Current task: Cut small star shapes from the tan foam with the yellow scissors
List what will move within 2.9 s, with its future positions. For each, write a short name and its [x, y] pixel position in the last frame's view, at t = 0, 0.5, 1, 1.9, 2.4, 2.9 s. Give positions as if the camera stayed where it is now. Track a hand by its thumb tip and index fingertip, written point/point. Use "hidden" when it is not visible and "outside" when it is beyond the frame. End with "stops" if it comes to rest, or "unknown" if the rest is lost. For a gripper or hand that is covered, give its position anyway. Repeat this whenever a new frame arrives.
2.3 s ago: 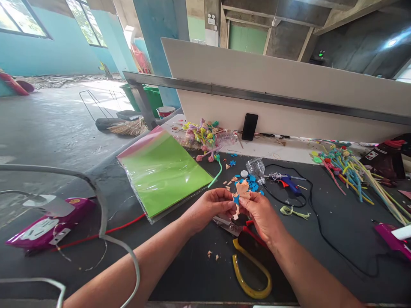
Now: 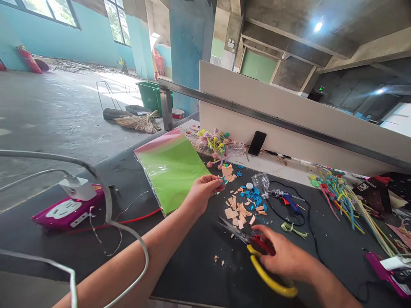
scissors with yellow and red handles: [254, 246] [267, 210] [259, 217] [256, 223] stops
small blue foam star: [223, 181] [222, 179] [223, 178] [231, 192] stops
tan foam piece: [227, 173] [226, 171] [230, 171] [240, 191] stops
left hand: [224, 179]/[221, 182] [222, 177]/[220, 181] [224, 179]/[222, 183] [235, 196]/[231, 198] stops
right hand: [265, 259]/[252, 230] [260, 228]/[252, 211] [261, 226]/[247, 222] [255, 229]/[245, 221] [252, 229]/[246, 227] [246, 232]/[246, 232]

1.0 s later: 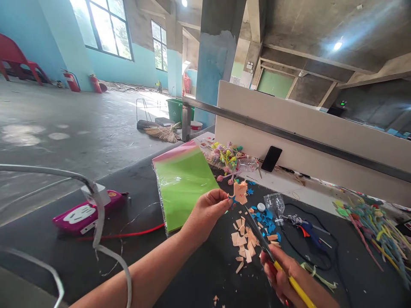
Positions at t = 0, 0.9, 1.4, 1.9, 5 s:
scissors with yellow and red handles: [272, 257] [269, 263] [267, 263] [267, 266] [271, 267]
small blue foam star: [232, 198] [240, 217] [240, 218] [240, 219] [247, 227]
tan foam piece: [240, 192] [250, 217] [249, 218] [249, 219] [253, 222]
left hand: [234, 200]/[231, 204] [244, 222]/[240, 224] [243, 223]/[239, 224] [244, 223]/[240, 225] [246, 228]/[240, 230]
right hand: [275, 270]/[257, 257] [267, 271]/[255, 254] [263, 271]/[255, 264] [255, 272]/[255, 271] [268, 273]/[257, 259]

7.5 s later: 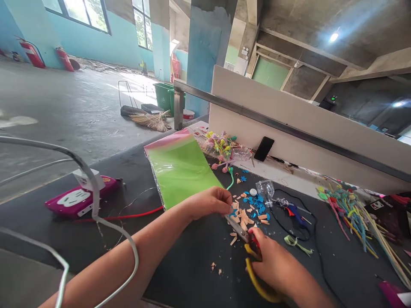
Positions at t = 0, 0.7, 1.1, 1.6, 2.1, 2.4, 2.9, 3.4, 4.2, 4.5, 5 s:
scissors with yellow and red handles: [249, 245] [251, 258] stops
small blue foam star: [231, 210] [247, 227] [256, 218] [254, 218] [254, 218] [253, 217] [250, 214] [250, 214] [251, 223] [250, 225] [250, 227]
tan foam piece: [235, 206] [249, 217] [254, 214] [252, 213] [253, 213] [253, 213] [253, 221] [253, 221] [251, 216] stops
left hand: [233, 212]/[228, 213] [249, 223]/[245, 228] [255, 216]/[257, 222] [254, 219]/[252, 223] [254, 220]/[252, 218] [255, 222]/[251, 220] [251, 215]/[247, 217] [250, 214]/[246, 217] [251, 223]/[248, 226] [251, 226]/[248, 228] [252, 227]/[247, 228]
right hand: [256, 264]/[249, 233] [246, 229]/[248, 231] [256, 219]/[256, 223] [254, 220]/[254, 224] [255, 220]/[255, 224] [255, 220]/[255, 224] [259, 218]/[256, 219] [259, 218]/[257, 219] [257, 220]/[253, 225] [253, 225]/[252, 228] [252, 226]/[252, 230]

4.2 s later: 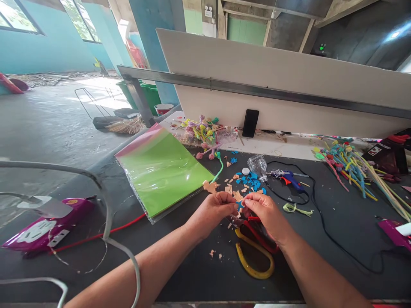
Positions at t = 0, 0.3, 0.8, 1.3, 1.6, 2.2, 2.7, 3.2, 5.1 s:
scissors with yellow and red handles: [247, 237] [247, 237] [247, 237] [244, 237] [246, 238] [246, 238] [246, 238] [246, 238] [275, 211]
small blue foam star: [240, 204] [239, 207] [240, 209] [231, 198] [237, 207] [237, 208] [238, 210] [240, 210] [219, 182]
tan foam piece: [238, 198] [239, 198] [239, 199] [236, 200] [233, 201] [234, 200] [235, 200] [236, 200] [216, 189]
left hand: [240, 205]/[237, 208] [240, 208]/[237, 211] [241, 209]/[237, 211] [232, 196]/[228, 202] [237, 207]/[234, 208] [237, 209]/[234, 211] [237, 210]/[235, 211] [232, 194]/[235, 206] [217, 182]/[218, 187]
right hand: [245, 200]/[242, 206] [242, 206]/[243, 210] [242, 207]/[243, 210] [252, 251]/[246, 231] [244, 205]/[241, 205] [241, 208]/[243, 211] [241, 208]/[242, 214] [241, 208]/[245, 213] [275, 228]/[269, 204]

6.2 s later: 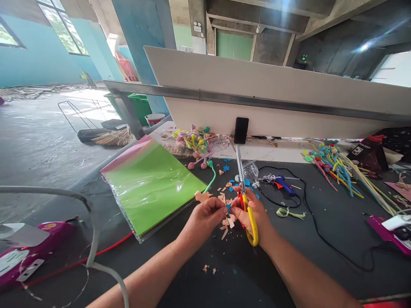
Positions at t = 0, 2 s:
scissors with yellow and red handles: [245, 202] [228, 220]
small blue foam star: [229, 208] [195, 188]
tan foam piece: [227, 204] [194, 183]
left hand: [229, 208]/[225, 214] [197, 190]/[193, 193]
right hand: [229, 209]/[233, 191] [228, 223]/[218, 214]

